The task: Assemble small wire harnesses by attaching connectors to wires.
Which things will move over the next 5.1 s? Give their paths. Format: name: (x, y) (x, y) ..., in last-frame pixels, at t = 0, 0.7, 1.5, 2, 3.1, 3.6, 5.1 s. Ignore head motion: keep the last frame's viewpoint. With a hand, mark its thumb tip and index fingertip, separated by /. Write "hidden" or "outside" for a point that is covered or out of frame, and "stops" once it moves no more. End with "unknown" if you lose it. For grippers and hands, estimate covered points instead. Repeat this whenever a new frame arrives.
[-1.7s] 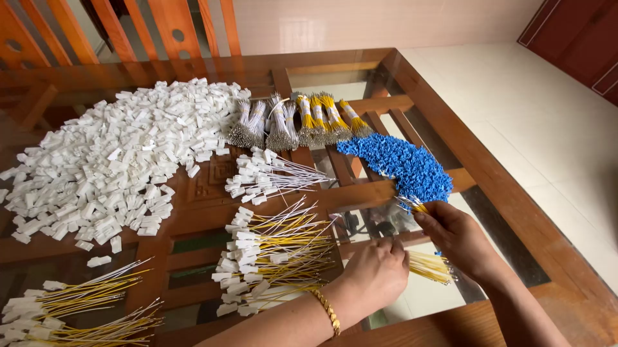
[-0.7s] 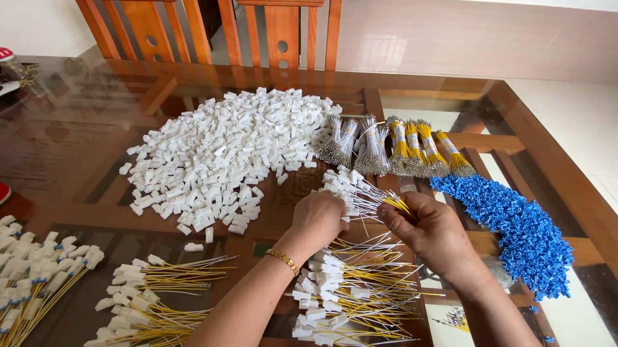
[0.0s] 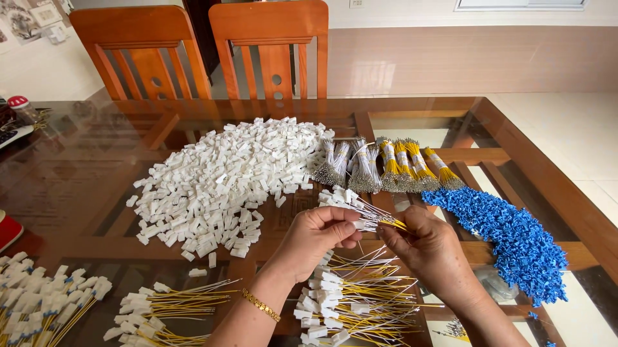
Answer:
bunch of yellow wires: (394, 223) (393, 221) (464, 183) (440, 187) (475, 192) (463, 200) (391, 234)
white connector with wire: (361, 225) (362, 227) (329, 248) hidden hidden hidden hidden
left hand: (353, 229)/(359, 219) (353, 230)/(357, 224) (331, 257)/(334, 248) (369, 250)/(372, 242) (346, 270)/(346, 273) (372, 315)/(361, 314) (343, 250)/(348, 238)
right hand: (385, 236)/(395, 239) (383, 235)/(387, 241) (448, 186)/(429, 186) (430, 190)/(421, 201) (446, 194)/(443, 194) (437, 204)/(429, 201) (374, 245)/(381, 249)

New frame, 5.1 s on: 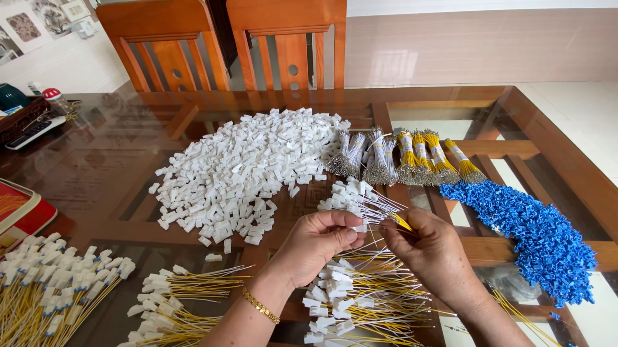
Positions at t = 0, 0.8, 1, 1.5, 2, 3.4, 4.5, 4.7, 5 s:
bunch of yellow wires: (402, 223) (392, 223) (389, 227) (399, 220) (397, 224) (383, 229) (407, 212) (401, 218) (390, 231)
white connector with wire: hidden hidden hidden hidden hidden hidden (354, 208) (355, 223) (361, 241)
left hand: (352, 237)/(358, 226) (353, 232)/(358, 224) (353, 230)/(359, 222) (351, 226)/(357, 219) (350, 229)/(356, 221) (356, 238)/(360, 231) (357, 218)/(360, 207) (351, 224)/(354, 216) (357, 242)/(362, 235)
right hand: (384, 233)/(391, 238) (383, 239)/(387, 242) (387, 242)/(386, 239) (390, 240)/(385, 236) (390, 242)/(388, 240) (377, 243)/(388, 248) (388, 226)/(389, 225) (381, 234)/(382, 233) (374, 246)/(382, 251)

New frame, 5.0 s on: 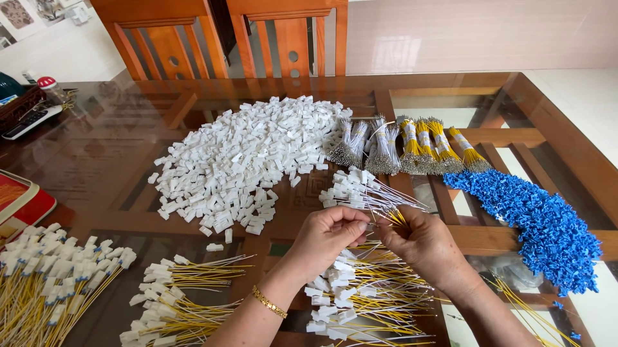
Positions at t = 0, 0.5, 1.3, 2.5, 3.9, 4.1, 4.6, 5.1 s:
bunch of yellow wires: (397, 219) (403, 214) (387, 219) (407, 196) (396, 210) (394, 215) (455, 167) (424, 188)
white connector with wire: hidden hidden hidden (344, 193) (371, 215) (373, 218) (339, 227) hidden
left hand: (363, 230)/(368, 223) (357, 225)/(364, 217) (358, 219)/(361, 215) (343, 200)/(344, 193) (366, 214)/(372, 205) (369, 217)/(373, 209) (338, 222)/(341, 219) (355, 198)/(356, 193)
right hand: (380, 233)/(388, 239) (386, 229)/(389, 231) (381, 230)/(383, 232) (387, 207)/(395, 221) (389, 226)/(390, 225) (387, 227)/(386, 221) (440, 172)/(424, 184) (411, 200)/(413, 200)

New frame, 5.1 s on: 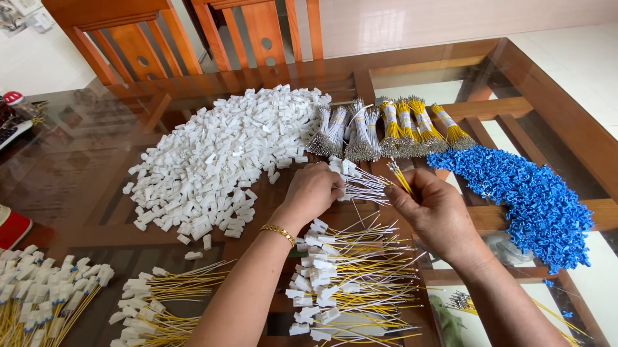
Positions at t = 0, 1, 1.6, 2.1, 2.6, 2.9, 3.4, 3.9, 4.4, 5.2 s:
bunch of yellow wires: (403, 180) (392, 194) (374, 211) (379, 204) (388, 206) (382, 204) (376, 208) (397, 183) (402, 177) (383, 191)
white connector with wire: hidden (340, 188) (352, 216) (349, 221) (344, 210) (347, 213) (347, 217) (333, 234) hidden hidden
left hand: (338, 194)/(338, 189) (342, 197)/(346, 191) (351, 222)/(353, 214) (347, 219)/(352, 215) (337, 204)/(343, 200) (342, 207)/(348, 203) (342, 215)/(348, 209) (334, 228)/(338, 228) (340, 194)/(341, 188) (338, 199)/(345, 187)
right hand: (389, 195)/(392, 194) (377, 213)/(374, 205) (362, 231)/(366, 229) (366, 217)/(363, 217) (362, 213)/(376, 232) (363, 218)/(375, 229) (365, 222)/(366, 225) (380, 193)/(379, 206) (391, 185)/(393, 193) (375, 203)/(383, 211)

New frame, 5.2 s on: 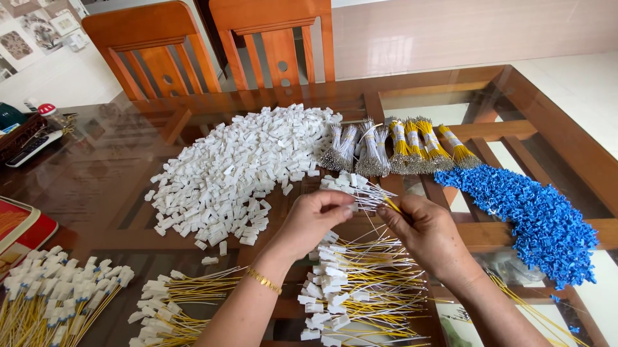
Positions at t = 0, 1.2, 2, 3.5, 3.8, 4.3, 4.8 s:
bunch of yellow wires: (391, 204) (380, 216) (371, 219) (383, 216) (386, 217) (377, 222) (376, 219)
white connector with wire: (351, 206) (357, 225) (357, 230) hidden hidden hidden hidden
left hand: (348, 211)/(355, 199) (350, 227)/(353, 219) (351, 233)/(354, 224) (353, 224)/(356, 221) (348, 219)/(355, 212) (356, 224)/(359, 219) (356, 225)/(359, 220)
right hand: (383, 215)/(391, 223) (375, 231)/(382, 233) (369, 233)/(377, 239) (374, 226)/(375, 229) (375, 228)/(378, 233) (367, 242)/(373, 242) (369, 236)/(373, 238)

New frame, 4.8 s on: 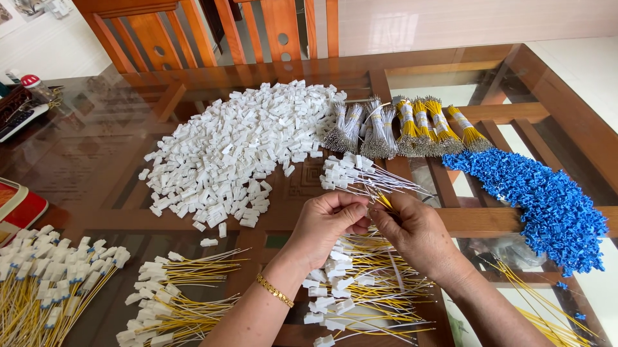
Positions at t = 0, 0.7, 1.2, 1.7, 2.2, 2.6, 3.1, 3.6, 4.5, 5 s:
bunch of yellow wires: (384, 200) (424, 162) (399, 191) (384, 201) (389, 200) (390, 200) (389, 201) (383, 201) (423, 161) (402, 175)
white connector with wire: (369, 208) (332, 219) (332, 219) hidden hidden hidden hidden hidden hidden hidden
white connector with wire: hidden hidden (338, 181) (363, 205) (361, 204) (358, 205) (353, 204) (356, 207) (339, 232) hidden
left hand: (363, 206)/(366, 202) (329, 188)/(331, 182) (335, 186)/(334, 177) (361, 209)/(365, 203) (357, 208)/(363, 199) (349, 204)/(358, 194) (345, 199)/(353, 192) (350, 201)/(355, 195) (339, 228)/(343, 225) (363, 152)/(363, 153)
right hand: (376, 218)/(379, 220) (422, 171)/(412, 176) (390, 202)/(391, 200) (378, 213)/(376, 213) (378, 211)/(377, 213) (380, 213)/(383, 218) (378, 215)/(383, 222) (377, 214)/(377, 220) (411, 172)/(405, 180) (398, 185)/(398, 182)

